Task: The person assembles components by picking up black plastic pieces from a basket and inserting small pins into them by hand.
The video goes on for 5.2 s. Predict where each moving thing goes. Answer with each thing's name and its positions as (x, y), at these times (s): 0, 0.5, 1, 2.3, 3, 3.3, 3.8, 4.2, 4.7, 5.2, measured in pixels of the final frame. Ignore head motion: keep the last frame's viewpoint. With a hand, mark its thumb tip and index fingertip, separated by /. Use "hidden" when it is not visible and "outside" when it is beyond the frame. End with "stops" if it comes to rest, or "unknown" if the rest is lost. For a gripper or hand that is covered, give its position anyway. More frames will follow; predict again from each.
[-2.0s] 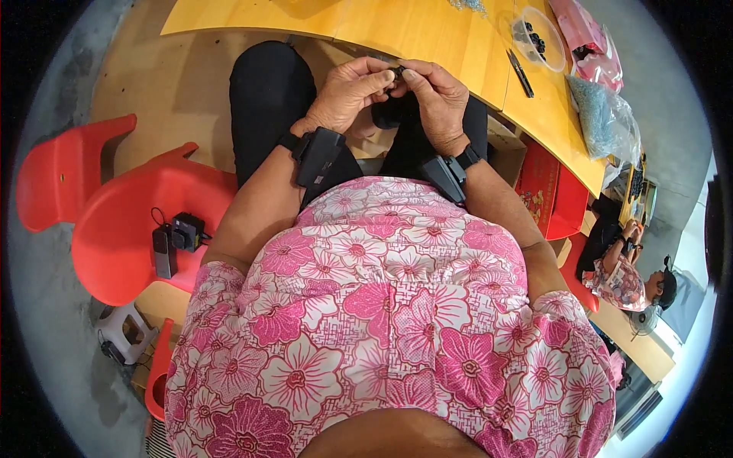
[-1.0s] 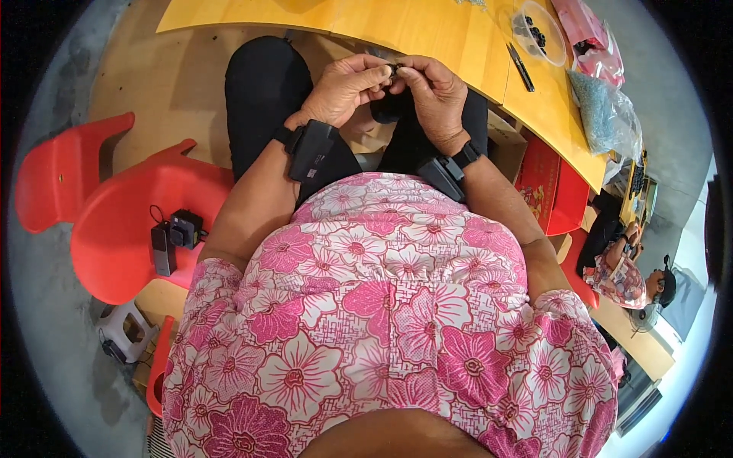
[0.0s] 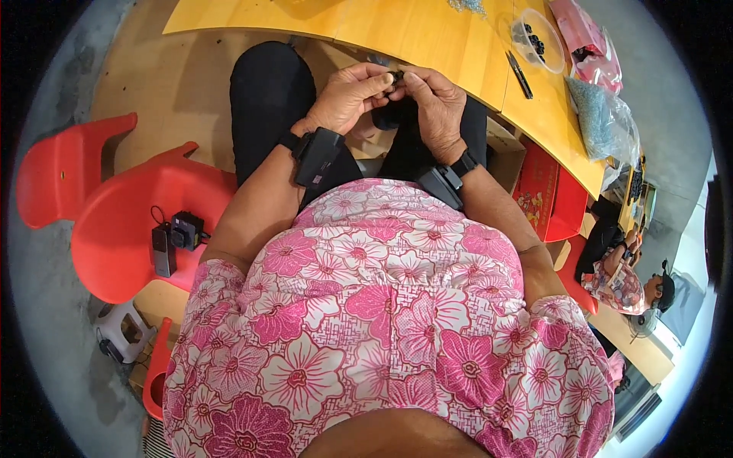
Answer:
right hand: (406, 78)/(400, 73) (412, 75)/(402, 74) (414, 71)/(392, 82) stops

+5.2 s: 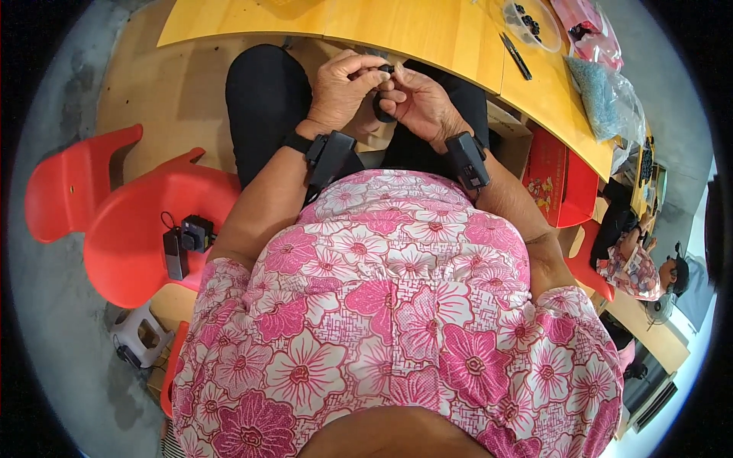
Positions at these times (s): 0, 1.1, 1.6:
black plastic piece: (386, 72) (397, 78) (421, 62)
left hand: (383, 75)/(383, 66) (409, 98)/(410, 61) (433, 82)/(431, 48)
right hand: (404, 64)/(387, 73) (401, 89)/(396, 71) (424, 73)/(422, 58)

